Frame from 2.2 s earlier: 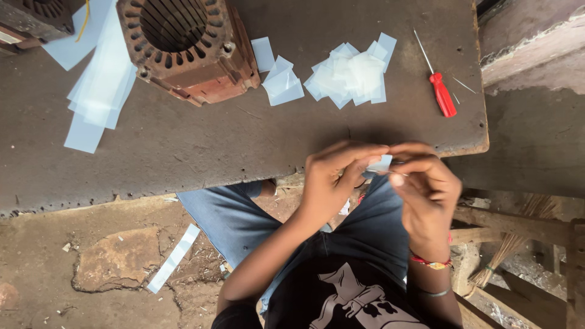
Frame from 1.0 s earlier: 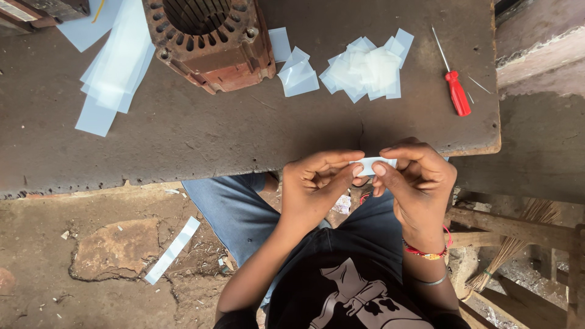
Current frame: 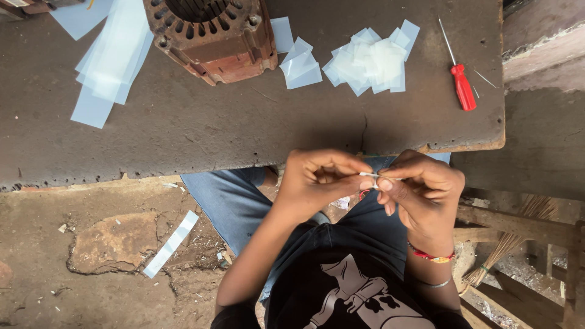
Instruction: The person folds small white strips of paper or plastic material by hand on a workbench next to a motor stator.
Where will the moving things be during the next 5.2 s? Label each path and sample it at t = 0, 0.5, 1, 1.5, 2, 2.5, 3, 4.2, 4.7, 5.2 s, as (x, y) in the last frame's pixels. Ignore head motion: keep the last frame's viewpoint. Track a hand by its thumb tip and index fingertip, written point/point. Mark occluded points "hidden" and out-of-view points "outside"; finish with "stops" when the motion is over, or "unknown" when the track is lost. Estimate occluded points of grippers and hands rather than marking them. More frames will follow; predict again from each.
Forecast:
small folded white template strip: (380, 176) (375, 171) (372, 161) (444, 117) (444, 118) (386, 161) (378, 163) (374, 176) (375, 170) (370, 172)
small translucent white strip: (375, 176) (374, 169) (373, 158) (305, 24) stops
small translucent white strip: hidden hidden hidden hidden (403, 70) (385, 161) (376, 161) (376, 172) (379, 167) (372, 170)
left hand: (363, 182)/(364, 168) (350, 172)/(352, 163) (354, 163)/(357, 145) (381, 94)/(391, 59) (409, 81)/(414, 64) (363, 160)/(372, 146) (361, 169)/(364, 150) (356, 178)/(355, 167) (355, 177)/(357, 167) (351, 176)/(350, 169)
right hand: (382, 180)/(384, 175) (397, 169)/(379, 164) (375, 163)/(375, 144) (449, 119)/(457, 112) (449, 119)/(455, 118) (385, 166)/(399, 142) (384, 161)/(390, 150) (379, 177)/(377, 168) (386, 174)/(379, 170) (378, 169)/(373, 165)

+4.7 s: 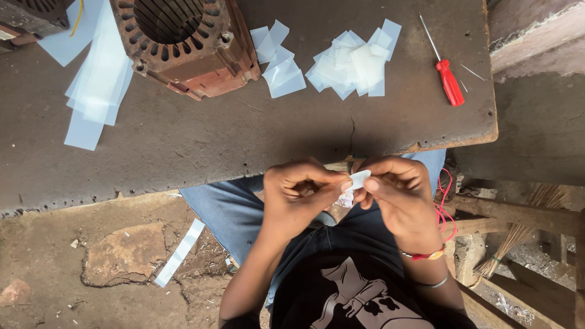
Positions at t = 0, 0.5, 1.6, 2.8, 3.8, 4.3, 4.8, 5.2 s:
small folded white template strip: (361, 179) (356, 181) (374, 153) (373, 163) (378, 174) (370, 186) (367, 183) (362, 181)
small translucent white strip: (358, 180) (352, 183) (344, 144) (263, 27) stops
small translucent white strip: hidden hidden hidden (368, 162) (374, 174) (367, 185) (365, 183) (360, 181)
left hand: (341, 188)/(342, 177) (338, 187)/(336, 179) (320, 147)/(318, 135) (354, 164)/(361, 147) (353, 180)/(353, 167) (351, 192)/(355, 169) (345, 189)/(343, 179) (343, 190)/(342, 180)
right hand: (372, 182)/(365, 178) (364, 177)/(360, 173) (376, 156)/(381, 143) (379, 168)/(385, 159) (375, 178)/(381, 160) (380, 183)/(383, 176) (384, 188)/(369, 173) (374, 183)/(366, 179)

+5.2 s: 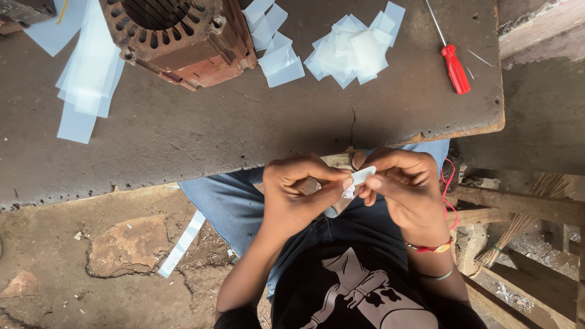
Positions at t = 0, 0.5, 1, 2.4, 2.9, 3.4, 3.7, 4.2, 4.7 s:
small folded white template strip: (363, 175) (394, 137) (423, 129) (379, 165) (375, 169) (370, 173) (370, 184) (365, 181) (363, 174)
small translucent white strip: (361, 176) (329, 115) (286, 37) stops
small translucent white strip: hidden hidden (393, 88) (374, 165) (370, 170) (365, 174) (366, 184) (362, 181) (360, 175)
left hand: (343, 185)/(342, 175) (317, 133)/(313, 121) (390, 119)/(382, 86) (357, 168)/(363, 151) (352, 176)/(356, 160) (349, 179)/(353, 158) (352, 192)/(357, 170) (346, 183)/(346, 172) (345, 181)/(345, 174)
right hand: (375, 177)/(367, 173) (393, 142)/(396, 130) (424, 129)/(427, 121) (383, 169)/(388, 153) (380, 167)/(382, 154) (377, 173)/(376, 162) (379, 178)/(381, 171) (383, 183)/(368, 166) (380, 169)/(375, 166)

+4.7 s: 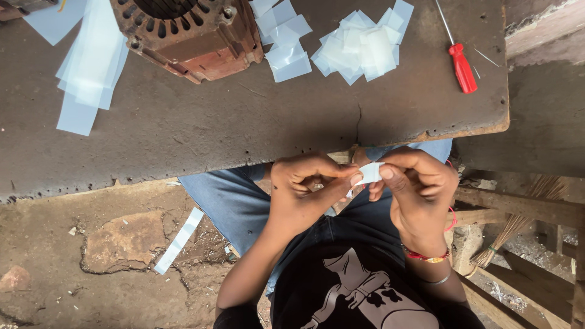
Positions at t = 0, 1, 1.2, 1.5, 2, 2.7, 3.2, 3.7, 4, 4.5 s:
small folded white template strip: (369, 173) (367, 165) (367, 144) (414, 132) (424, 133) (452, 130) (460, 131) (385, 155) (377, 160) (381, 165)
small translucent white strip: (367, 174) (364, 166) (357, 145) (298, 62) (276, 31) stops
small translucent white strip: hidden hidden hidden hidden (387, 85) (408, 90) (395, 120) (380, 155) (373, 160) (378, 165)
left hand: (351, 179)/(352, 172) (353, 177)/(352, 168) (340, 150)/(339, 139) (323, 80)/(322, 65) (390, 152)/(383, 111) (402, 164)/(404, 109) (387, 155)/(398, 133) (369, 162)/(375, 143) (360, 165)/(362, 147) (359, 169)/(362, 153)
right hand: (387, 168)/(381, 164) (367, 173)/(370, 162) (374, 152)/(378, 138) (419, 137)/(425, 128) (430, 139)/(435, 133) (458, 136)/(466, 132) (463, 138)/(471, 136) (392, 158)/(404, 141) (386, 161)/(394, 146) (384, 165)/(389, 147)

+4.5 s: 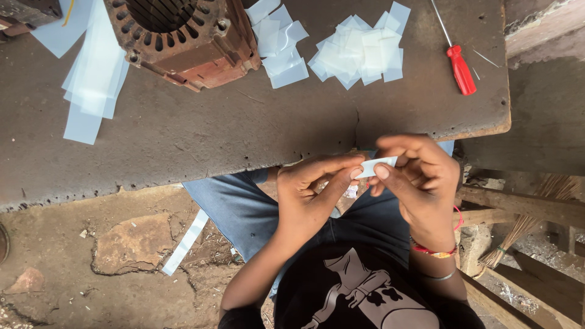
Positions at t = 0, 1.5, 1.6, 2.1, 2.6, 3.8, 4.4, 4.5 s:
small folded white template strip: (376, 167) (363, 170) (361, 164) (419, 134) (422, 131) (377, 168) (367, 171) (366, 172)
small translucent white strip: (372, 168) (360, 171) (356, 165) (269, 57) stops
small translucent white strip: hidden hidden hidden hidden (378, 96) (371, 169) (363, 171) (361, 172)
left hand: (354, 172)/(357, 156) (347, 178)/(345, 168) (345, 174)/(343, 160) (349, 87)/(347, 53) (388, 139)/(387, 106) (361, 180)/(362, 161) (346, 175)/(346, 161) (345, 176)/(345, 162)
right hand: (379, 167)/(384, 149) (372, 166)/(368, 160) (367, 167)/(365, 152) (422, 133)/(427, 124) (427, 132)/(430, 123) (377, 169)/(383, 156) (372, 169)/(374, 159) (371, 170)/(374, 159)

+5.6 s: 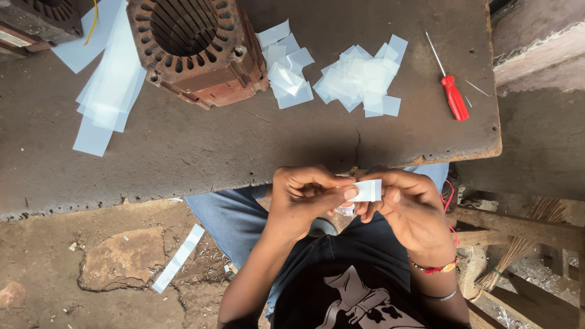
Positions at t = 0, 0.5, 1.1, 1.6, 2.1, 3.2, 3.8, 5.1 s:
small folded white template strip: (366, 191) (363, 183) (394, 144) (431, 127) (433, 127) (380, 170) (380, 173) (371, 177)
small translucent white strip: (364, 191) (360, 185) (339, 123) (291, 98) stops
small translucent white strip: hidden hidden hidden hidden (399, 123) (373, 171) (375, 173) (369, 177)
left hand: (347, 193)/(347, 182) (350, 188)/(351, 178) (327, 129)/(325, 121) (408, 145)/(397, 102) (408, 173)/(410, 124) (359, 177)/(364, 160) (358, 177)/(363, 160) (353, 178)/(355, 168)
right hand: (391, 193)/(366, 179) (370, 181)/(368, 174) (406, 148)/(418, 130) (440, 132)/(454, 121) (442, 132)/(454, 121) (388, 170)/(394, 156) (387, 173)/(392, 160) (391, 177)/(376, 168)

